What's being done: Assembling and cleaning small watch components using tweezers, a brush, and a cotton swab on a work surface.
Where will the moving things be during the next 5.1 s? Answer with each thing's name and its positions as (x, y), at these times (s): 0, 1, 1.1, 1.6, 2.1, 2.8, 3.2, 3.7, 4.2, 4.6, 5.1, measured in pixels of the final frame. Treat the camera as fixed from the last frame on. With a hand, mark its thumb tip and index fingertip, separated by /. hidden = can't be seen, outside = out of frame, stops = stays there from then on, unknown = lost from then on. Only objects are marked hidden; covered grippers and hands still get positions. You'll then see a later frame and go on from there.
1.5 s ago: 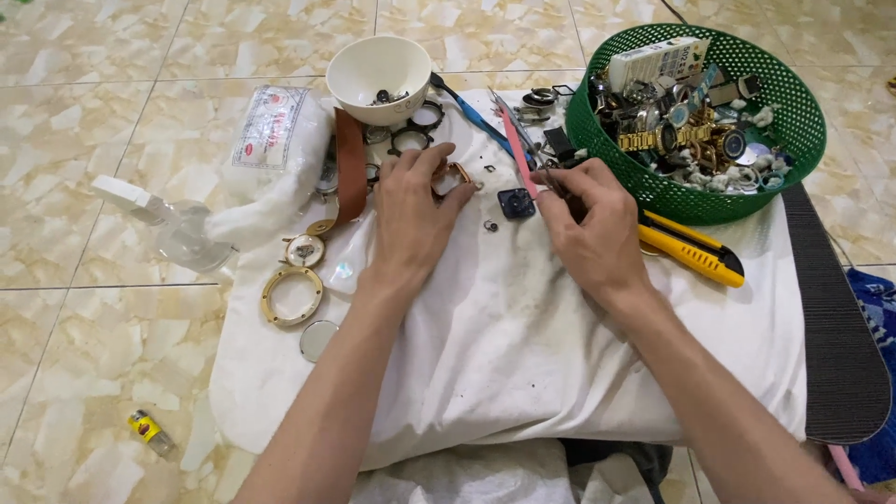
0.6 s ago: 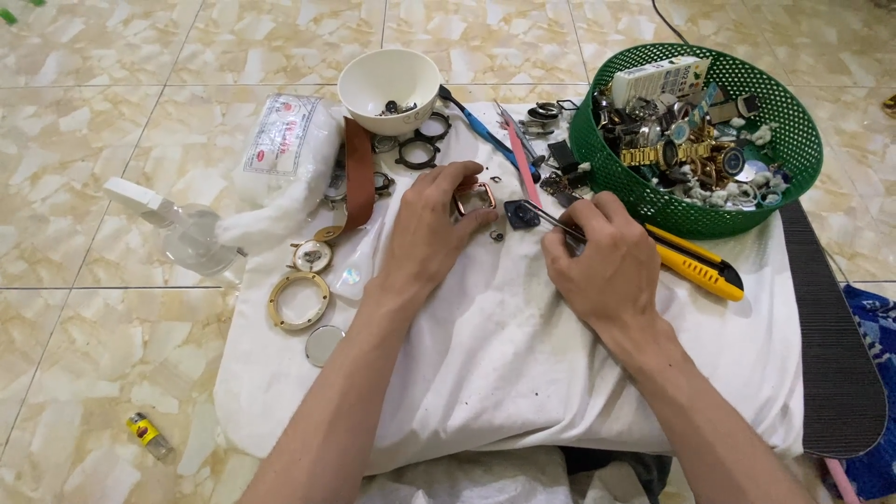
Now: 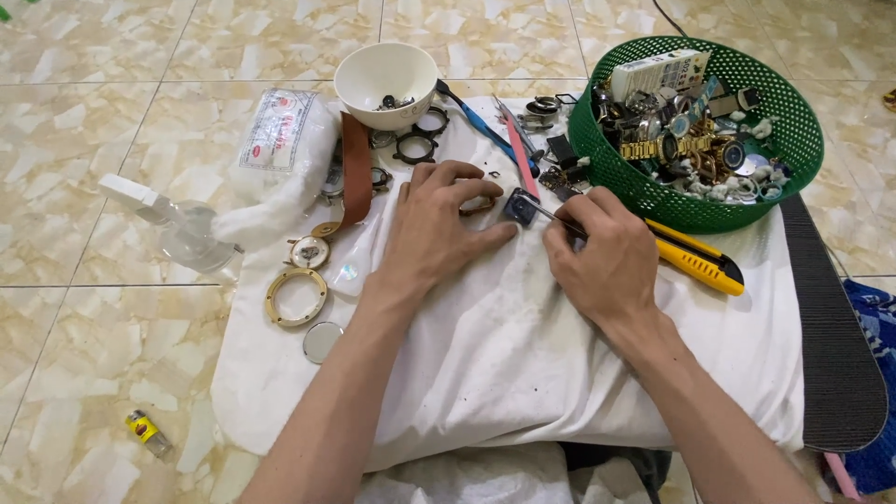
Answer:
rose gold square watch case: (477, 204) (477, 204) (477, 204) (477, 204) (486, 198) (481, 198) (450, 190) (448, 192) (445, 189) (439, 191) hidden
black square watch dial: (521, 207) (521, 200) (521, 197) (468, 154) (470, 194) (469, 199) (441, 190) (441, 193) (438, 189) (430, 189) hidden
silver curved tweezers: (546, 213) (547, 217) (544, 217) (562, 197) (548, 173) (575, 170) (558, 155) (581, 184) (605, 213) hidden hidden
pink tweezers: (521, 155) (521, 155) (521, 155) (521, 155) (521, 155) (521, 155) (521, 155) (522, 108) (554, 138) stops
blue toothbrush: (482, 123) (482, 123) (482, 123) (482, 123) (482, 123) (482, 123) (482, 123) (482, 123) (475, 126) (541, 151) (559, 203)
left hand: (513, 229)/(498, 195) (515, 215)/(504, 202) (505, 206)/(499, 202) (456, 168)/(450, 163) (473, 195)/(471, 180) (485, 215)/(485, 183) (457, 197)/(448, 170) (456, 202)/(451, 176) (448, 196)/(444, 171) (439, 202)/(441, 170) (506, 217)/(477, 177)
right hand: (557, 226)/(559, 223) (553, 225)/(554, 224) (553, 224)/(552, 223) (560, 207)/(560, 198) (535, 194)/(527, 197) (594, 209)/(580, 193) (545, 183)/(545, 175) (544, 137)/(532, 133) (499, 149)/(507, 147) (572, 182)/(566, 171) (597, 220)/(582, 209)

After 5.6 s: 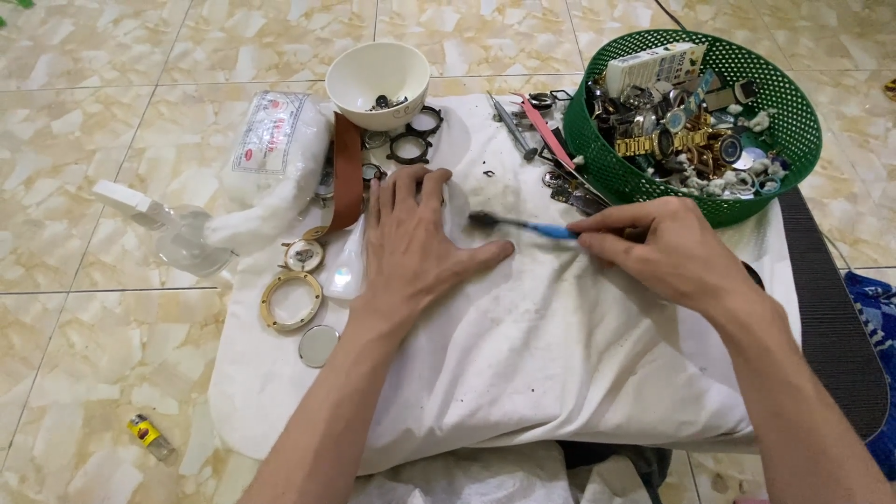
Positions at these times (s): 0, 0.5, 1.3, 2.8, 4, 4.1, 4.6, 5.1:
blue toothbrush: (553, 231) (551, 201) (532, 175) (575, 213) (524, 182) (516, 186) (560, 195) (559, 246)
left hand: (509, 254)/(445, 173) (517, 257)/(429, 166) (519, 255)/(427, 170) (517, 279)/(430, 169) (520, 280)/(427, 163) stops
right hand: (586, 246)/(575, 235) (571, 224)/(566, 197) (546, 202)/(543, 178) (595, 239)/(591, 216) (540, 204)/(535, 184) (529, 208)/(526, 190) (577, 215)/(575, 200) (584, 271)/(575, 257)

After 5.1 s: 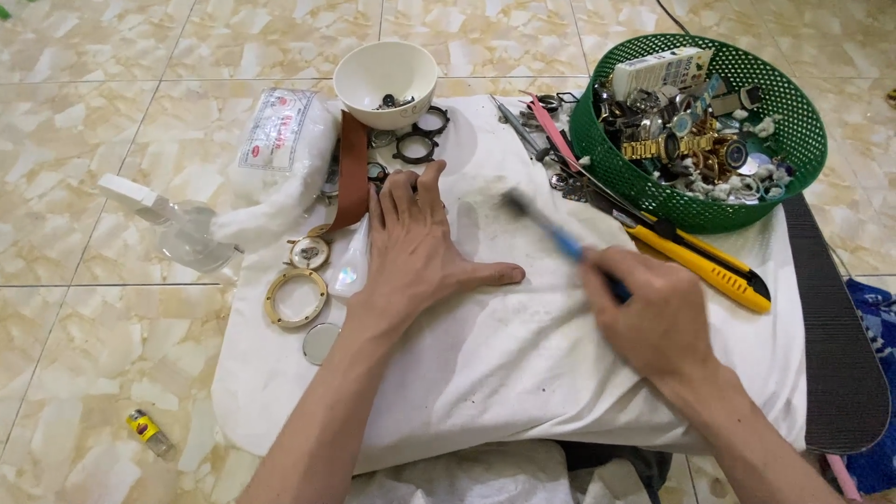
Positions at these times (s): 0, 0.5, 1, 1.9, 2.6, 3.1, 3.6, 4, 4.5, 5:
black square watch dial: hidden hidden hidden hidden hidden hidden hidden hidden (424, 185) (436, 172)
blue toothbrush: (567, 245) (548, 260) (598, 241) (585, 236) (510, 231) (525, 188) (553, 177) (532, 227) (512, 170) (533, 160)
left hand: (523, 284)/(435, 160) (523, 283)/(437, 161) (494, 290)/(442, 158) (483, 291)/(439, 157) (489, 294)/(435, 154) (489, 297)/(449, 165) (491, 297)/(447, 161) (487, 310)/(451, 166) (436, 209)/(436, 159) (448, 203)/(419, 136)
right hand: (590, 270)/(581, 257) (572, 283)/(560, 277) (615, 266)/(610, 257) (604, 264)/(596, 254) (536, 249)/(524, 245) (544, 209)/(540, 204) (573, 200)/(574, 207) (552, 246)/(553, 250) (533, 210)/(547, 189) (495, 219)/(510, 192)

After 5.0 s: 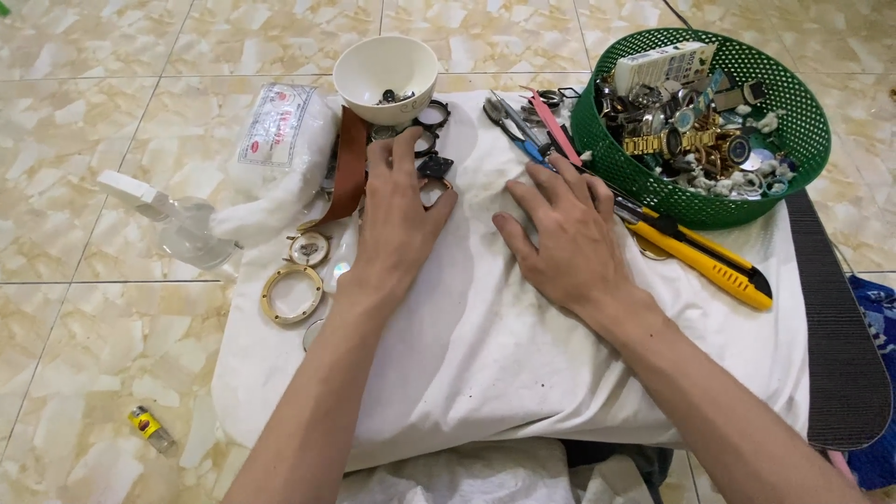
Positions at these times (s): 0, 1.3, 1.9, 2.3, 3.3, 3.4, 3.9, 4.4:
rose gold square watch case: (437, 192) (483, 186) (489, 190) (488, 195) hidden hidden (485, 187) (485, 187)
silver curved tweezers: hidden hidden hidden hidden (579, 165) (576, 164) (515, 144) (503, 159)
left hand: (447, 198)/(418, 130) (494, 197)/(474, 164) (500, 202)/(477, 159) (503, 209)/(477, 161) (562, 152)/(569, 152) (559, 152)/(566, 149) (485, 134)/(493, 128) (478, 157)/(487, 137)
right hand: (495, 214)/(510, 187) (566, 209)/(571, 197) (610, 180)/(603, 172) (605, 182)/(603, 180) (601, 175)/(597, 171) (601, 176)/(598, 174) (624, 144)/(615, 137) (527, 173)/(516, 192)

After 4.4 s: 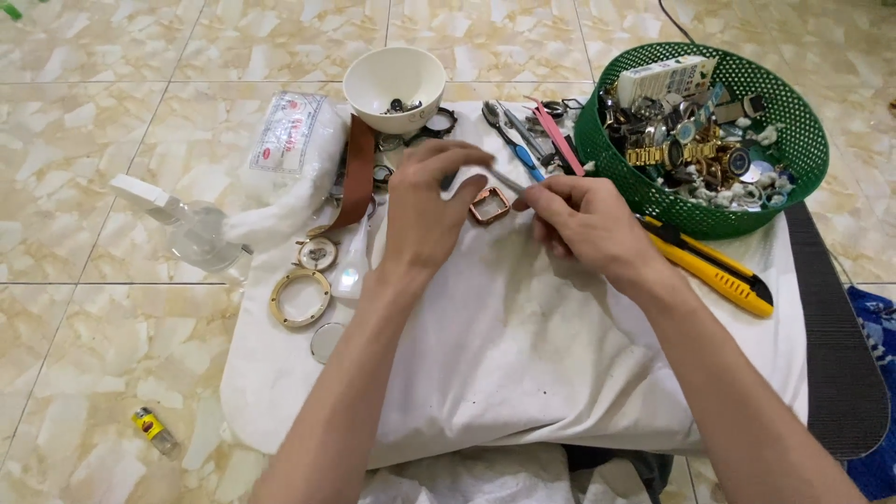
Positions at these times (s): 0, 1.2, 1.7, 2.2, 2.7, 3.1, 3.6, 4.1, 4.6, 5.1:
silver curved tweezers: (510, 183) (306, 215) (381, 190) (381, 202) (367, 206) (380, 208) (372, 232) (373, 219) (365, 222) (446, 197)
small tuft of cotton: hidden (270, 219) (340, 196) (347, 199) (332, 195) (351, 219) (342, 222) (338, 210) (331, 216) (414, 182)
left hand: (486, 180)/(494, 162) (278, 215)/(329, 169) (305, 189)/(324, 166) (308, 187)/(336, 171) (311, 192)/(332, 170) (321, 192)/(346, 165) (315, 196)/(347, 164) (312, 194)/(353, 153) (300, 206)/(348, 167) (416, 188)/(372, 158)
right hand: (531, 196)/(520, 214) (337, 217)/(342, 208) (409, 196)/(410, 211) (405, 208)/(402, 228) (394, 219)/(392, 240) (402, 217)/(404, 234) (394, 235)/(396, 256) (403, 229)/(410, 243) (387, 229)/(387, 253) (466, 207)/(461, 229)

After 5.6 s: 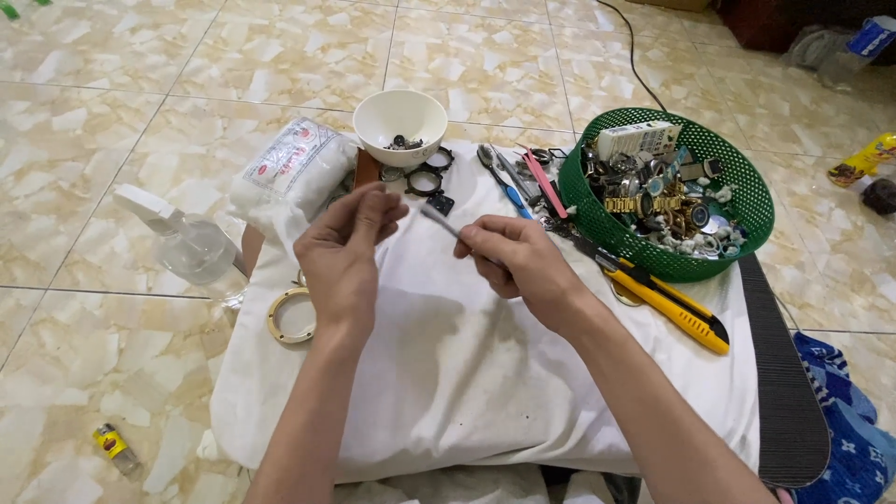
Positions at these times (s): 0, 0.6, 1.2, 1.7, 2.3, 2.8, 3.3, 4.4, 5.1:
silver curved tweezers: (445, 224) (462, 224) (464, 225) (431, 219) (425, 219) (425, 219) (422, 221) (262, 204) (224, 226)
clear spray bottle: (189, 245) (189, 245) (189, 245) (189, 245) (189, 245) (189, 245) (189, 245) (236, 208) (207, 230)
left hand: (375, 194)/(380, 186) (416, 210)/(412, 196) (402, 202)/(406, 199) (380, 200)/(389, 196) (387, 199)/(392, 185) (382, 197)/(388, 184) (385, 200)/(391, 187) (273, 198)/(216, 179) (249, 218)/(191, 203)
right hand: (468, 233)/(461, 255) (473, 235)/(460, 253) (479, 242)/(466, 258) (450, 238)/(438, 243) (443, 236)/(434, 244) (443, 234)/(434, 242) (441, 237)/(431, 249) (271, 229)/(266, 247) (232, 251)/(238, 267)

